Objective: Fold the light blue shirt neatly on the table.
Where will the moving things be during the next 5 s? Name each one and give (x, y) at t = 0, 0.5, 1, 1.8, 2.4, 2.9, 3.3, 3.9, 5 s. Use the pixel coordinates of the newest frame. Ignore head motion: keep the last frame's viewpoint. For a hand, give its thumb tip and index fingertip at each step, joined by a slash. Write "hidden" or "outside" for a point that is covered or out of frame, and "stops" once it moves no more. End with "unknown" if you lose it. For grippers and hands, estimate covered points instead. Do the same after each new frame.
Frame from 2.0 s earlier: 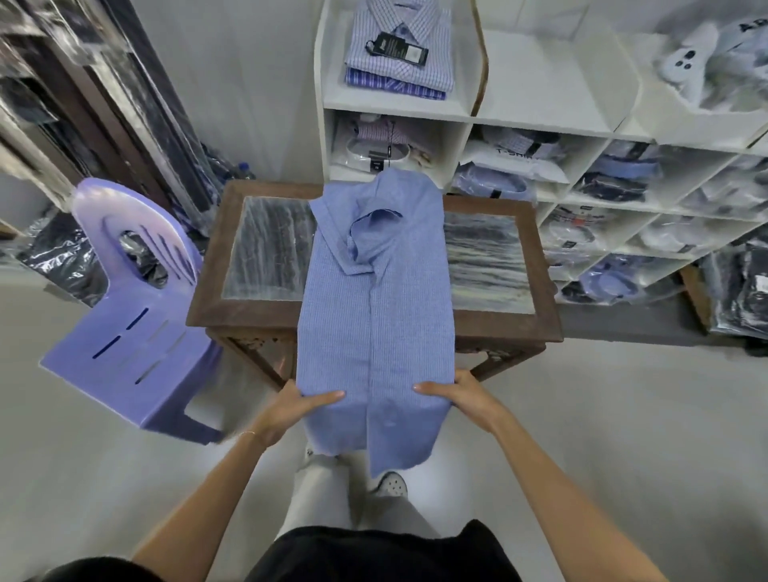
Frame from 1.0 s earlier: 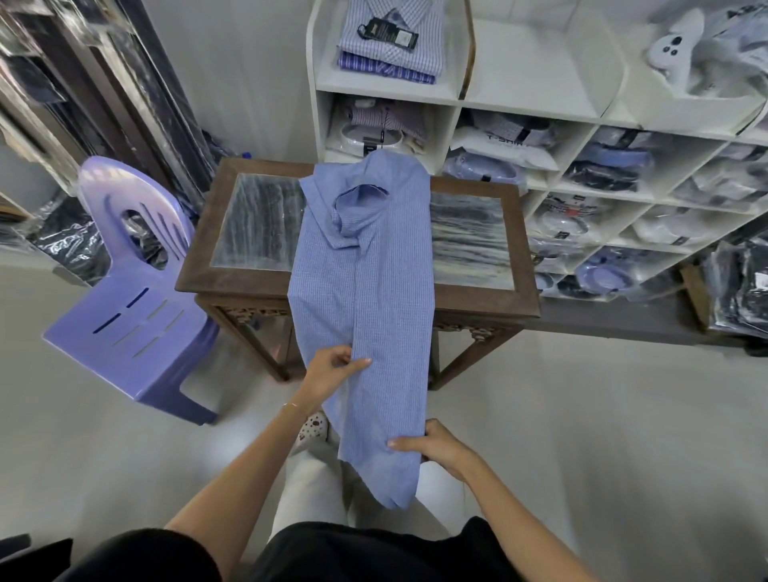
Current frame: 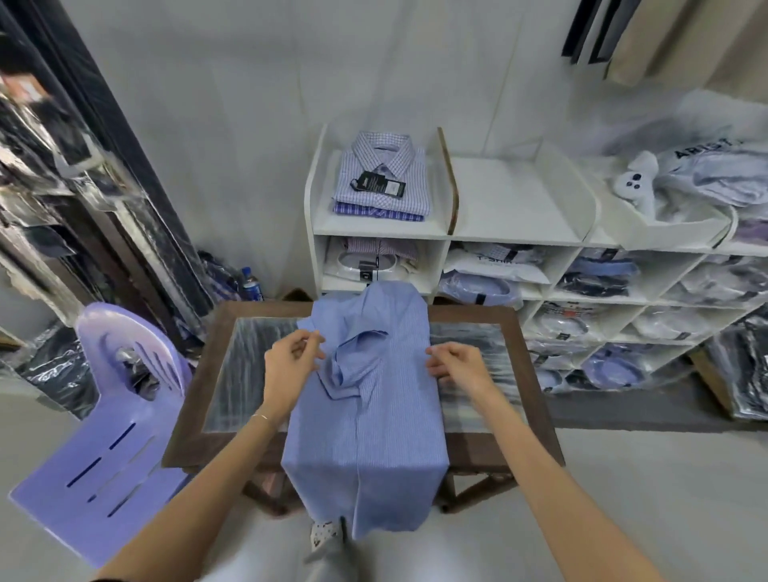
light blue shirt: (367, 402) (374, 381) (368, 370) (367, 366) (365, 374) (365, 376) (364, 377) (364, 367) (368, 376)
left hand: (315, 336)/(323, 344) (360, 286)/(359, 288) (348, 294)/(341, 298) (330, 268)/(329, 274) (326, 289)/(329, 292) (329, 272)/(325, 280) (323, 266)/(321, 273) (332, 260)/(328, 272) (335, 309)/(331, 305)
right hand: (436, 350)/(426, 354) (427, 311)/(420, 313) (415, 277)/(408, 280) (399, 284)/(397, 288) (400, 293)/(397, 293) (399, 278)/(401, 282) (401, 273)/(409, 274) (383, 270)/(389, 274) (301, 340)/(295, 333)

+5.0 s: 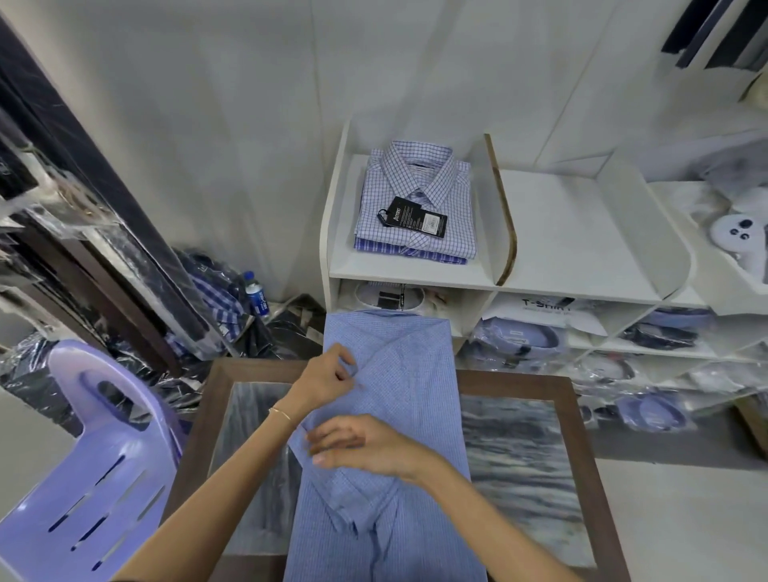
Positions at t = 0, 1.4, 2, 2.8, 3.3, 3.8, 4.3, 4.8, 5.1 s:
light blue shirt: (390, 456) (386, 461) (384, 455) (384, 455) (381, 463) (371, 466) (374, 465) (376, 474) (375, 464)
left hand: (354, 379)/(349, 370) (404, 460)/(389, 422) (403, 505)/(396, 430) outside outside outside outside outside outside
right hand: (313, 458)/(305, 438) (409, 377)/(408, 378) (400, 458)/(407, 417) outside/(439, 570) outside outside outside outside outside

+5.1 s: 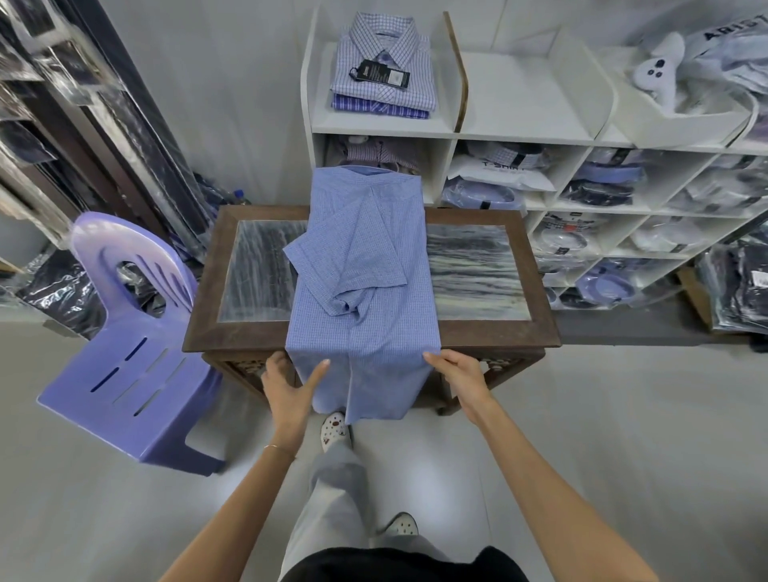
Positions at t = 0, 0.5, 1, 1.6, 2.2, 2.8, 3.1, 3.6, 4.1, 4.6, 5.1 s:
light blue shirt: (364, 298) (368, 309) (369, 342) (367, 361) (362, 287) (365, 287) (363, 285) (363, 291) (366, 295) (368, 302) (367, 301)
left hand: (327, 363)/(300, 357) (327, 413)/(319, 407) (337, 494)/(325, 474) (319, 526)/(317, 552) (272, 222)/(306, 241) (316, 372)/(319, 369) (319, 376)/(320, 370) (298, 384)/(299, 401) (293, 381)/(299, 384) (303, 405)/(309, 415) (299, 402)/(306, 407)
right hand: (425, 352)/(422, 354) (402, 406)/(403, 399) (399, 486)/(401, 469) (416, 514)/(435, 532) (452, 244)/(421, 259) (445, 356)/(446, 355) (435, 362)/(438, 366) (431, 378)/(440, 385) (442, 376)/(431, 378) (438, 396)/(437, 398) (450, 386)/(448, 389)

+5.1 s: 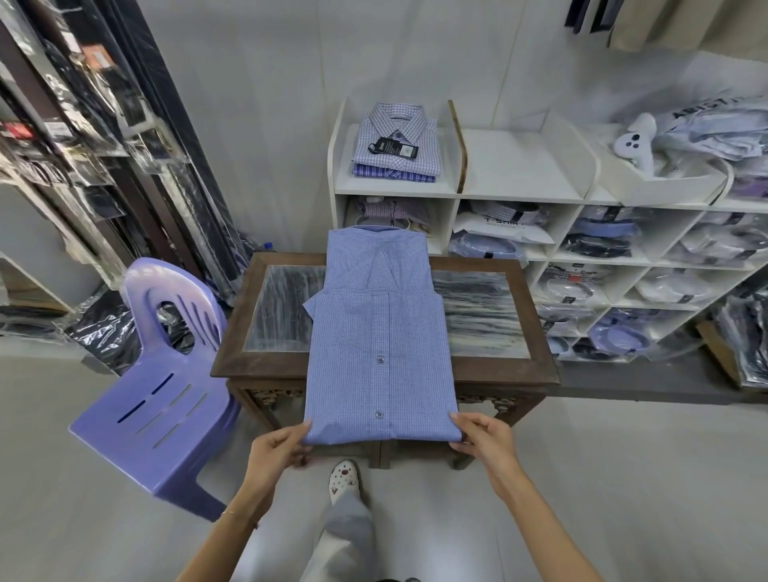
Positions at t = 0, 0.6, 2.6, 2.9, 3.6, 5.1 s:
light blue shirt: (378, 340) (375, 349) (368, 334) (374, 294) (377, 285) (380, 270)
left hand: (309, 425)/(316, 431) (311, 444)/(309, 447) (313, 390)/(313, 351) (331, 328)/(334, 313) (336, 246)/(338, 258) (329, 274)/(330, 292)
right hand: (452, 417)/(450, 420) (438, 431)/(443, 436) (411, 398)/(405, 366) (428, 344)/(415, 326) (420, 252)/(431, 263) (424, 265)/(420, 279)

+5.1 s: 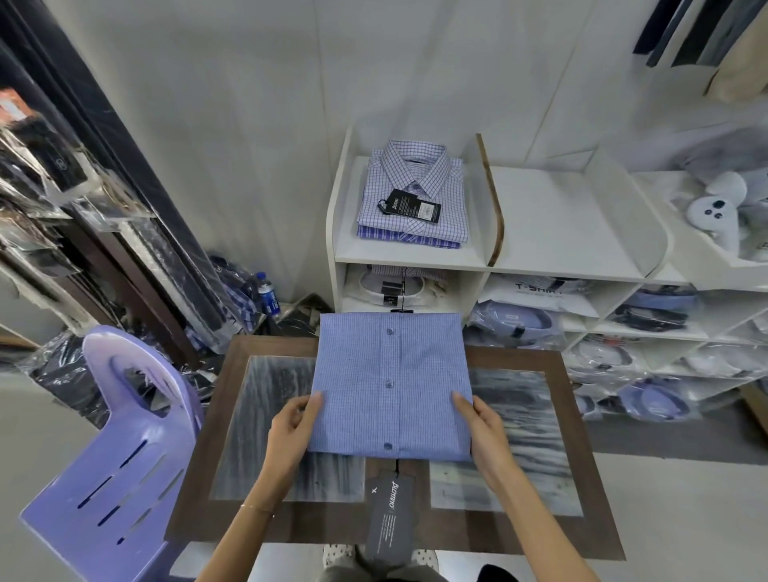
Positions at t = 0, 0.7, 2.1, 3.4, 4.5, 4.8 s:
left hand: (323, 394)/(325, 410) (328, 339)/(329, 342) (317, 416)/(320, 422) (326, 406)/(322, 384) (353, 365)/(360, 332) (438, 364)/(469, 364)
right hand: (448, 393)/(441, 396) (451, 352)/(447, 364) (479, 455)/(478, 446) (456, 388)/(464, 379) (453, 379)/(471, 379) (434, 409)/(464, 418)

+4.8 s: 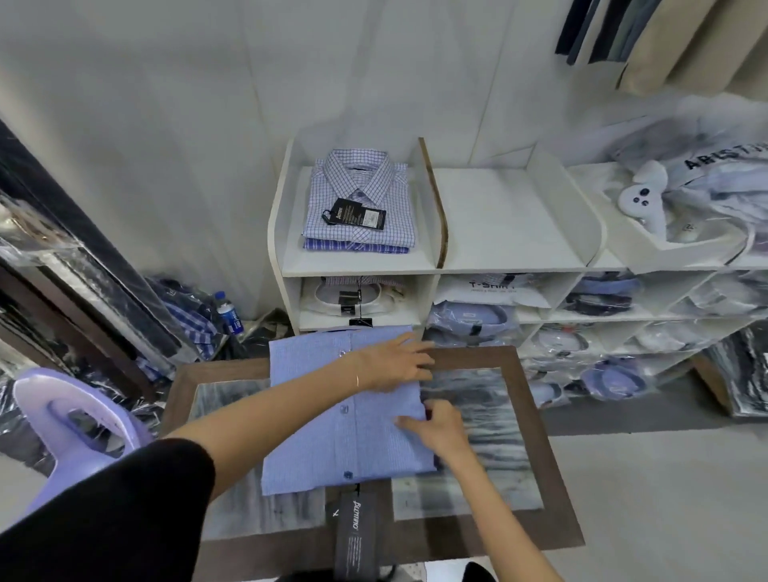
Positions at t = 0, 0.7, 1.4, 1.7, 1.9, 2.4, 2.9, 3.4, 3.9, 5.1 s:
light blue shirt: (347, 408) (406, 411) (372, 374) (350, 358) (361, 325) (373, 322) (394, 364) (417, 415) (420, 416) (423, 434)
left hand: (394, 372)/(426, 368) (446, 357)/(451, 354) (424, 407)/(418, 340) (374, 399)/(352, 344) (341, 366)/(325, 325) (342, 322)/(350, 345) (349, 367)/(347, 354) (364, 485)/(342, 515) (362, 429)/(347, 431) (348, 472)/(348, 487)
right hand: (393, 419)/(423, 424) (473, 404)/(478, 403) (407, 384)/(407, 385) (368, 355)/(369, 353) (350, 327)/(343, 337) (371, 355)/(356, 364) (433, 355)/(427, 354) (467, 394)/(492, 415) (383, 374)/(393, 401) (488, 461)/(496, 476)

